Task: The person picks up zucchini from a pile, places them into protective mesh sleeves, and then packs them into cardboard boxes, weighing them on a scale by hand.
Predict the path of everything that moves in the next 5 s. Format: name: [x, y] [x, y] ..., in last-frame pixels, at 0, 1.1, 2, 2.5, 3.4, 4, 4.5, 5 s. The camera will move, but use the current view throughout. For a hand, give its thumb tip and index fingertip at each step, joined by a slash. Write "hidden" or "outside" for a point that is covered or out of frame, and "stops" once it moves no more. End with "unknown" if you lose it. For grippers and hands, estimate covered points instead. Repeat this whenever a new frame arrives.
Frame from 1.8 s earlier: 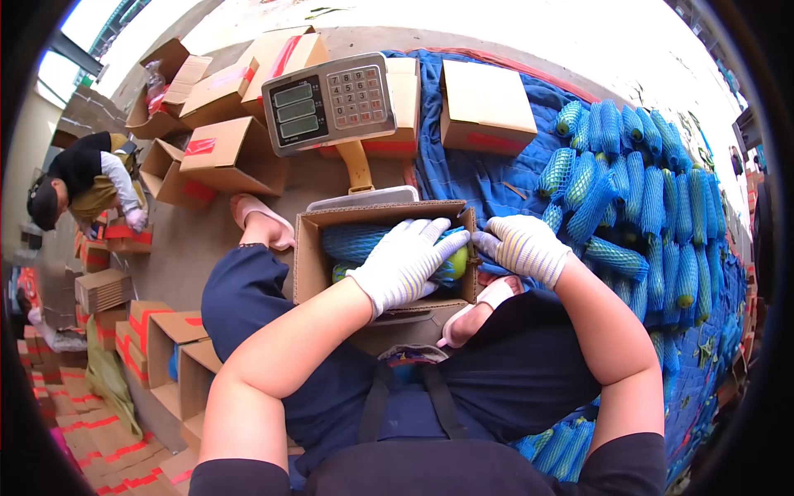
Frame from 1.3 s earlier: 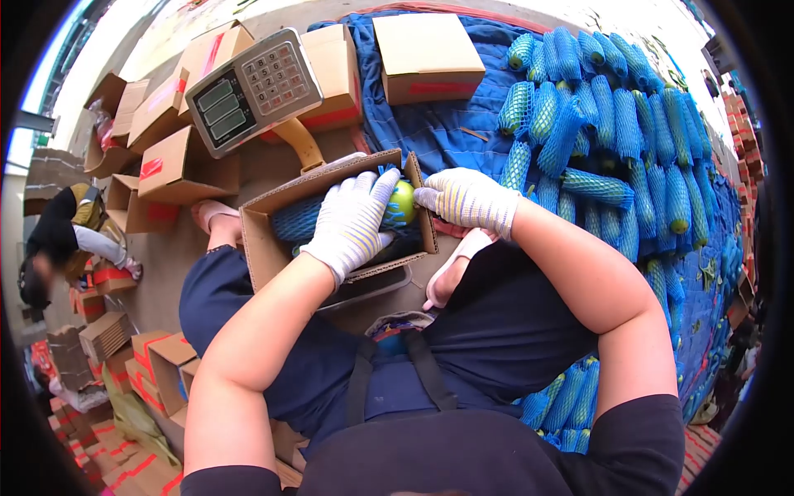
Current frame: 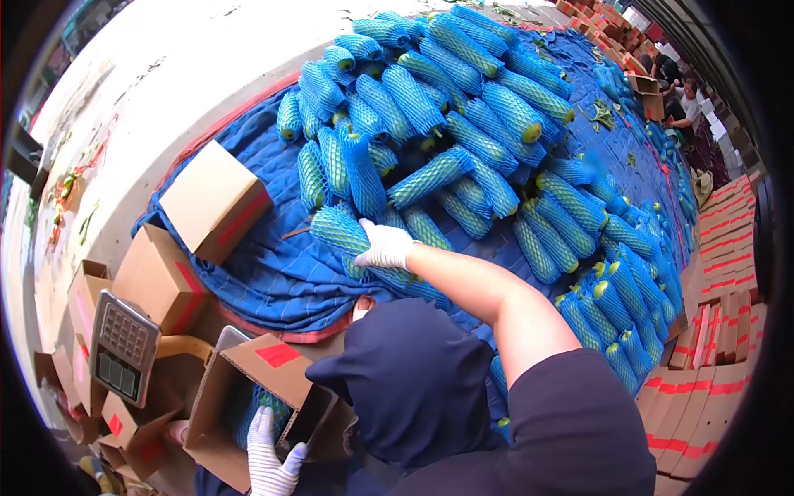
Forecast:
open cardboard box with red tape: [263, 409] [238, 411] [214, 441] [232, 418] outside outside stops
zucchini in blue mesh sleeve: [263, 413] [274, 327] [274, 327] [274, 327] [274, 327] [274, 327] [282, 325] [255, 344]
zucchini in blue mesh sleeve: hidden [440, 158] outside stops
left hand: [299, 443]/[270, 413] [240, 438]/[227, 420] [250, 483]/[234, 468] [214, 464]/[221, 471] outside [153, 432]/[149, 415] [170, 467]/[165, 451] [140, 449]/[138, 446]
right hand: [356, 264]/[364, 224] [478, 170]/[453, 164] [201, 387]/[188, 368] [253, 399]/[290, 380] [197, 468]/[198, 453] [273, 393]/[260, 372] [279, 336]/[293, 297] [254, 329]/[271, 333]

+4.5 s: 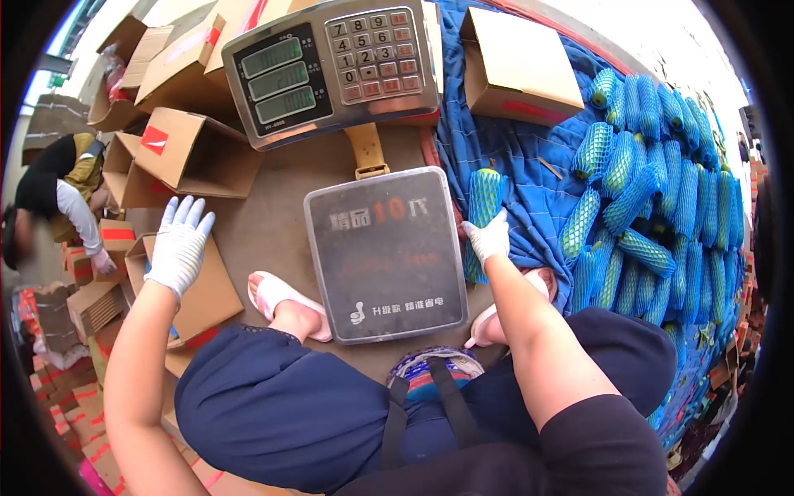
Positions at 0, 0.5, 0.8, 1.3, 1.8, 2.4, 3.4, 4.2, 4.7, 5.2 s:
open cardboard box with red tape: [198, 153] [191, 155] [153, 221] [422, 364] [412, 357] [405, 352] [406, 342] stops
zucchini in blue mesh sleeve: [484, 223] [542, 249] [539, 310] [486, 401] [414, 339] [413, 318] [450, 453] [516, 476] [482, 395] [447, 310]
left hand: [193, 238]/[207, 215] [164, 182]/[164, 177] [99, 293]/[99, 281] [340, 403]/[350, 392] [370, 403]/[385, 390] [380, 395]/[388, 388] [452, 466]/[454, 400] [529, 451]/[521, 419] [476, 413]/[492, 366] [455, 341]/[452, 296]
right hand: [464, 226]/[507, 211] [544, 232]/[533, 243] [574, 309]/[522, 288] [477, 427]/[460, 328] [405, 357]/[410, 325] [451, 338]/[447, 309] [471, 427]/[433, 421] [537, 495]/[522, 468] [543, 418]/[516, 389] [529, 366]/[546, 318]

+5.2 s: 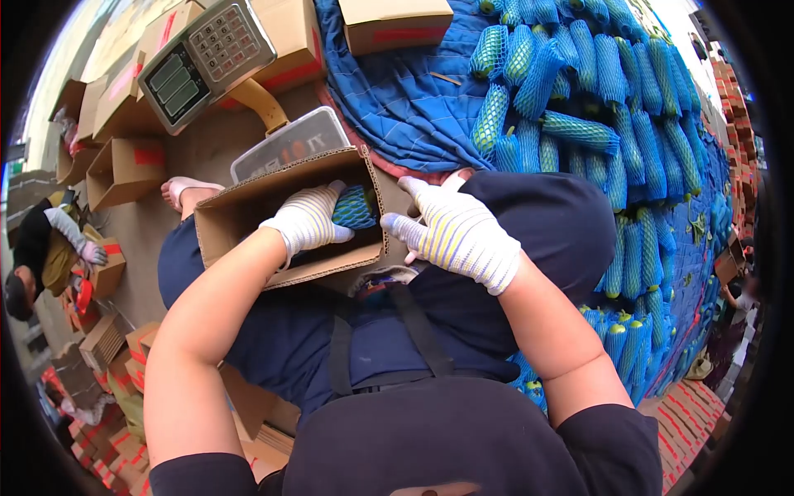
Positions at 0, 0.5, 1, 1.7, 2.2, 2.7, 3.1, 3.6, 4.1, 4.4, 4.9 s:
open cardboard box with red tape: [289, 221] [288, 232] [294, 237] [289, 240] [270, 252] [276, 225] [287, 215] [277, 222] [284, 212] stops
zucchini in blue mesh sleeve: [335, 208] [300, 238] [315, 237] [299, 215] stops
zucchini in blue mesh sleeve: [490, 119] [490, 119] [490, 119] [490, 119] [487, 126] [496, 61] [208, 224] [300, 154] stops
zucchini in blue mesh sleeve: [538, 79] [538, 79] [538, 79] [538, 79] [538, 79] [538, 79] [538, 79] [538, 79] [538, 79] [544, 86] [457, 95]
zucchini in blue mesh sleeve with exposed tip: hidden hidden hidden hidden hidden hidden hidden hidden [549, 43] [549, 43] [544, 59]
left hand: [350, 235]/[340, 197] [357, 244]/[352, 214] [267, 254]/[281, 219] [294, 228]/[297, 206] [309, 297]/[308, 272] [313, 255]/[316, 223] [296, 277]/[283, 246] [284, 268]/[283, 240] [315, 173]/[306, 149] [329, 150]/[324, 131] [351, 144]/[341, 123]
right hand: [390, 223]/[407, 180] [373, 242]/[389, 214] [375, 242]/[385, 203] [538, 143]/[549, 131] [479, 117]/[489, 123] [518, 57]/[471, 49] [246, 246]/[221, 195] [359, 89]/[357, 76] [508, 60]/[525, 46] [556, 66]/[579, 64] [539, 76]/[567, 85]

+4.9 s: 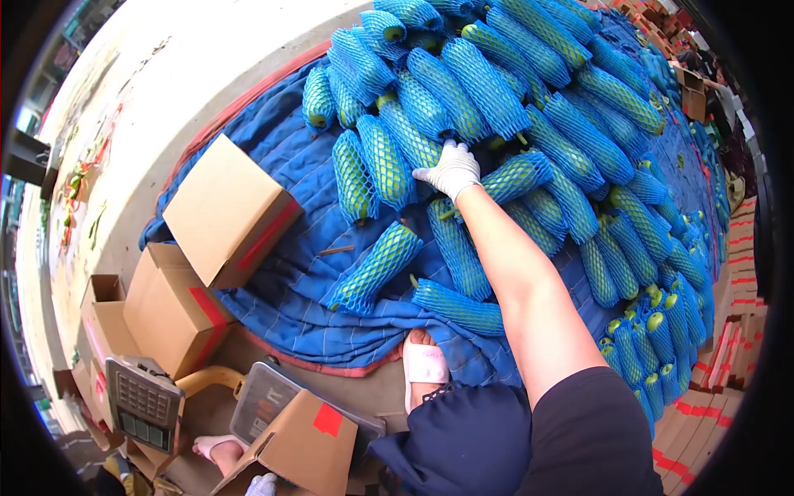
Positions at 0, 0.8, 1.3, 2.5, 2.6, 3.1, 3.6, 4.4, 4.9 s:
zucchini in blue mesh sleeve with exposed tip: [409, 136] [397, 212] [278, 254] stops
zucchini in blue mesh sleeve: [484, 88] [484, 88] [484, 88] [204, 430] [203, 425] outside outside [257, 492] outside
zucchini in blue mesh sleeve: hidden hidden hidden [455, 97] [454, 96] [420, 281] outside outside outside
right hand: [415, 172]/[453, 146] [455, 246]/[419, 229] [374, 196]/[398, 144] [464, 101]/[490, 105] [445, 113]/[479, 98] [493, 330]/[448, 275] outside/[274, 489] outside outside

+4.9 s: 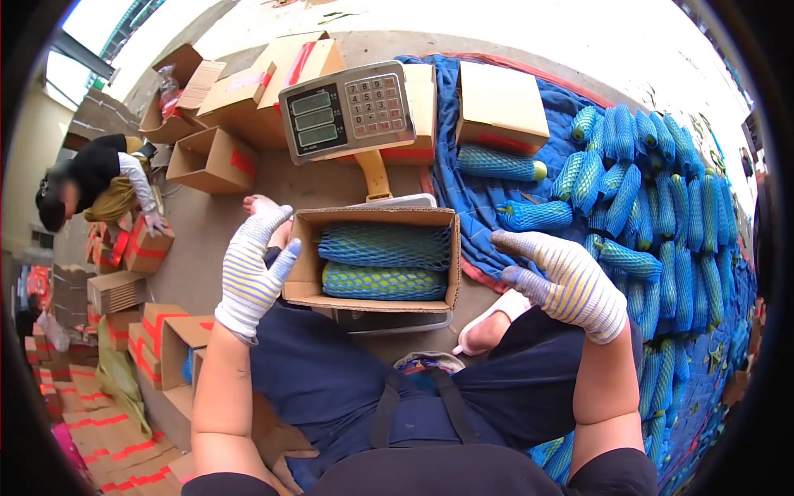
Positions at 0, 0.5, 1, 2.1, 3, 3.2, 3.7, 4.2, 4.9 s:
open cardboard box with red tape: [372, 258] [370, 256] [375, 255] [200, 266] [181, 269] stops
open cardboard box with red tape: [212, 161] [212, 161] [212, 161] [212, 161] [216, 216] [231, 234] [356, 243] [373, 258] [380, 275]
left hand: [296, 244]/[286, 214] [314, 245]/[312, 216] [351, 241]/[347, 233] [186, 304]/[196, 306] [191, 230]/[194, 223] [186, 301]/[187, 277] [299, 316]/[320, 311] [379, 322]/[380, 281] [404, 322]/[404, 295]
right hand: [509, 275]/[503, 241] [471, 287]/[474, 265] [470, 299]/[480, 276] [221, 235]/[225, 216] [395, 268]/[392, 240] [507, 253]/[513, 216] [619, 430]/[623, 429] [596, 428]/[603, 424] [654, 394]/[671, 396]

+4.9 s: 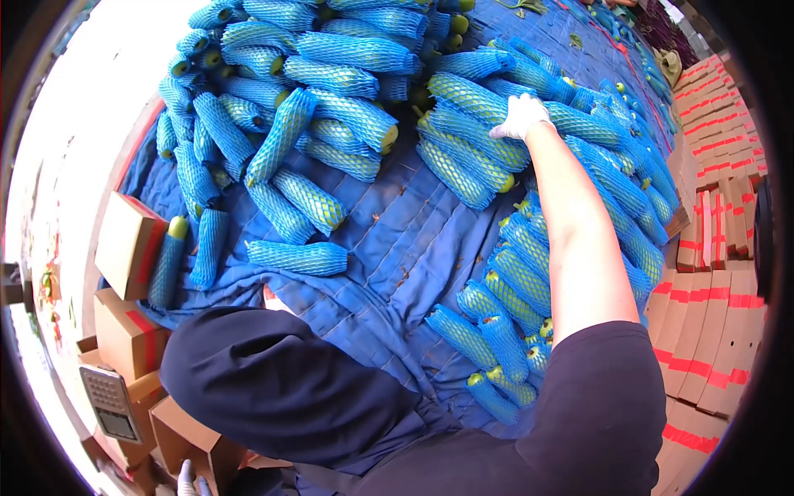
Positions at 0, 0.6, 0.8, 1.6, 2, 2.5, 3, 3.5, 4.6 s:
zucchini in blue mesh sleeve: [481, 103] [383, 233] [255, 353] outside outside outside outside outside [192, 415]
zucchini in blue mesh sleeve: [465, 154] [465, 154] [465, 154] [426, 206] [131, 379] [179, 467] [212, 447] [231, 420] [208, 434]
left hand: [198, 476]/[187, 463] [297, 374]/[280, 310] [195, 375]/[237, 322] outside/[122, 466] outside outside outside/[195, 491] outside/[193, 487] [196, 433]/[165, 413]
right hand: [490, 129]/[515, 94] [442, 305]/[400, 262] [461, 221]/[424, 197] [459, 216]/[413, 225] unknown

